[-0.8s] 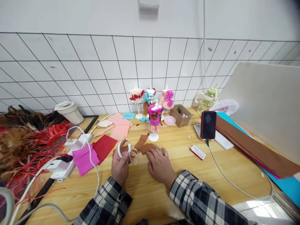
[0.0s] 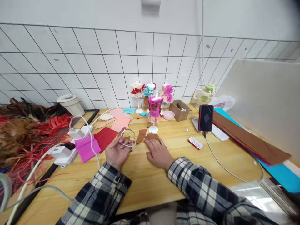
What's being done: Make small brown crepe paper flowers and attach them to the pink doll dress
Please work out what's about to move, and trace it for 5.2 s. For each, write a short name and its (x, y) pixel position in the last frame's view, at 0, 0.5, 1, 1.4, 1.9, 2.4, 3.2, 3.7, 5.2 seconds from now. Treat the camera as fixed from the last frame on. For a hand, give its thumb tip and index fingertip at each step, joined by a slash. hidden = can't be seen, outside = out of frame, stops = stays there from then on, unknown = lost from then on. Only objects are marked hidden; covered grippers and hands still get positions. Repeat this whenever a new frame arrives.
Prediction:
white tape roll: (127, 138) (112, 139) (131, 141) (143, 153) (179, 109) (168, 115) stops
white tape strip: (127, 146) (124, 141) (139, 142) (135, 140) (129, 137) (137, 142) (138, 144) (138, 142) (141, 153)
left hand: (121, 139)/(122, 129) (108, 137)/(108, 133) (139, 148)/(137, 135) (135, 146)/(145, 144) (127, 140)/(128, 132) (134, 144)/(134, 134) (138, 148)/(138, 135) (134, 145)/(136, 135) (134, 152)/(140, 143)
right hand: (148, 153)/(144, 141) (144, 147)/(144, 140) (150, 141)/(144, 134) (149, 144)/(144, 143) (186, 108)/(183, 105) (178, 120)/(181, 113) (163, 125)/(160, 122) (158, 125)/(158, 126) (155, 133)/(154, 129)

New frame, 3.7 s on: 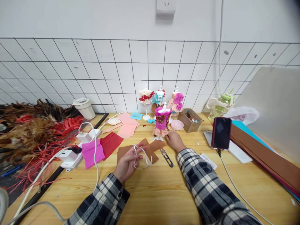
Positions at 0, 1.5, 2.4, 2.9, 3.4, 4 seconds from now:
white tape strip: (143, 154) (145, 167) (152, 181) (151, 179) (155, 170) (140, 154)
small brown crepe paper piece: (158, 144) (159, 142) (164, 145) stops
left hand: (139, 157)/(142, 145) (137, 165)/(145, 156) (143, 157)/(146, 153) (152, 161)/(154, 154) (152, 167)/(149, 171) (136, 152)/(138, 154)
right hand: (166, 135)/(165, 135) (162, 144)/(161, 139) (156, 151)/(150, 149) (149, 161)/(150, 150) (160, 172)/(159, 161) (239, 156)/(229, 150)

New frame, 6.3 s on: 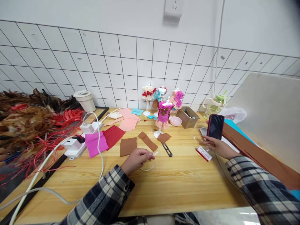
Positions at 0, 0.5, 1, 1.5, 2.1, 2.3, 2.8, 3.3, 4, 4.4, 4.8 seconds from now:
white tape strip: (153, 156) (154, 157) (153, 157) (146, 141) (148, 143) (152, 148) (156, 146) (156, 147) (150, 157) (153, 152) (150, 154)
white tape backing strip: (202, 140) (203, 146) (205, 149) (207, 143) stops
red and white card: (204, 153) (204, 153) (200, 151) (198, 148) stops
left hand: (153, 153)/(153, 160) (154, 155)/(154, 161) (155, 156)/(156, 158) (147, 148)/(149, 141) (151, 152)/(149, 138) (153, 155)/(155, 147) (152, 152)/(155, 150) (152, 153)/(152, 155) (153, 155)/(154, 151) (152, 154)/(152, 155) (151, 156)/(151, 158)
right hand: (206, 147)/(202, 137) (204, 150)/(200, 141) (206, 157)/(207, 156) (153, 164)/(153, 147) (158, 147)/(157, 146) (154, 148)/(155, 137) (159, 143)/(155, 142) (169, 138)/(172, 128) (155, 151)/(155, 151) (155, 153)/(153, 144) (153, 155)/(153, 156)

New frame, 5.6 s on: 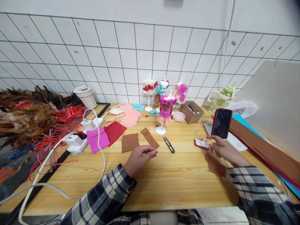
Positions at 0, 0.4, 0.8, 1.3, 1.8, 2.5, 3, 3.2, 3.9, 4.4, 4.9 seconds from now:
black thread snips: (169, 145) (169, 145) (169, 145) (168, 145) (151, 130) (154, 130) stops
white tape strip: (153, 152) (150, 149) (147, 146) (143, 142) (137, 132) (141, 131) (136, 125) (135, 126) (154, 132) stops
pink doll dress on mannequin stand: (166, 109) (166, 109) (166, 109) (166, 109) (166, 109) (169, 104) (164, 104) stops
small brown crepe paper piece: (216, 165) (218, 163) (218, 163) (167, 154) (149, 137) (143, 135) (140, 134) stops
brown crepe paper strip: (150, 138) (150, 138) (150, 138) (150, 138) (141, 129) (136, 129) stops
left hand: (157, 152)/(156, 154) (156, 153)/(157, 156) (156, 154)/(157, 156) (147, 142)/(149, 141) (140, 138)/(137, 128) (145, 143)/(139, 127) (144, 139)/(140, 125) (140, 134)/(135, 123) (151, 140)/(154, 130) (149, 147)/(154, 131) (150, 151)/(155, 132)
right hand: (208, 143)/(206, 138) (207, 146)/(208, 144) (226, 150)/(225, 149) (165, 172)/(165, 156) (159, 138)/(154, 134) (162, 124)/(161, 123) (161, 123)/(161, 121) (165, 125)/(165, 120) (159, 139)/(156, 136) (159, 140)/(156, 138) (158, 141)/(158, 140)

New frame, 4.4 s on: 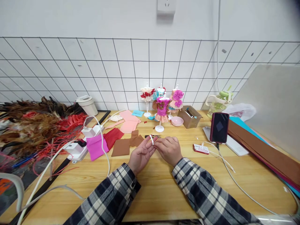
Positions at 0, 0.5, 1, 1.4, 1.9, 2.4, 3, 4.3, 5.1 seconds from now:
white tape strip: (152, 140) (153, 140) (153, 139) (162, 137) (154, 146) stops
left hand: (147, 153)/(152, 137) (147, 158)/(153, 137) (148, 156)/(153, 137) (154, 147)/(155, 148) (154, 148)/(157, 148) (152, 148)/(154, 150) stops
right hand: (156, 146)/(154, 144) (156, 147)/(155, 146) (158, 144)/(156, 143) (167, 135)/(168, 138) (156, 146)/(154, 146) stops

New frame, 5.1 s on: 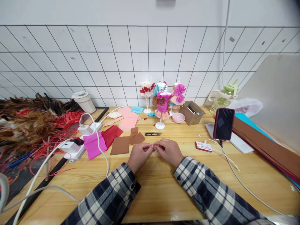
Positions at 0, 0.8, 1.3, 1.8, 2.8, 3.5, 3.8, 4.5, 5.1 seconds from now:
white tape strip: (153, 146) (156, 143) (158, 140) (160, 138) hidden hidden hidden hidden hidden
left hand: (153, 147)/(156, 149) (155, 147)/(157, 149) (149, 144)/(150, 146) (146, 142)/(148, 143) (151, 146)/(152, 150) (151, 147)/(151, 149) (152, 149)/(152, 150) (158, 152)/(159, 146) (155, 149)/(155, 152)
right hand: (156, 147)/(154, 147) (160, 141)/(160, 143) (164, 139)/(164, 141) (166, 138)/(167, 139) (197, 113)/(197, 111) (161, 146)/(157, 145) (160, 147)/(158, 146) (160, 148)/(157, 147) (169, 140)/(167, 140)

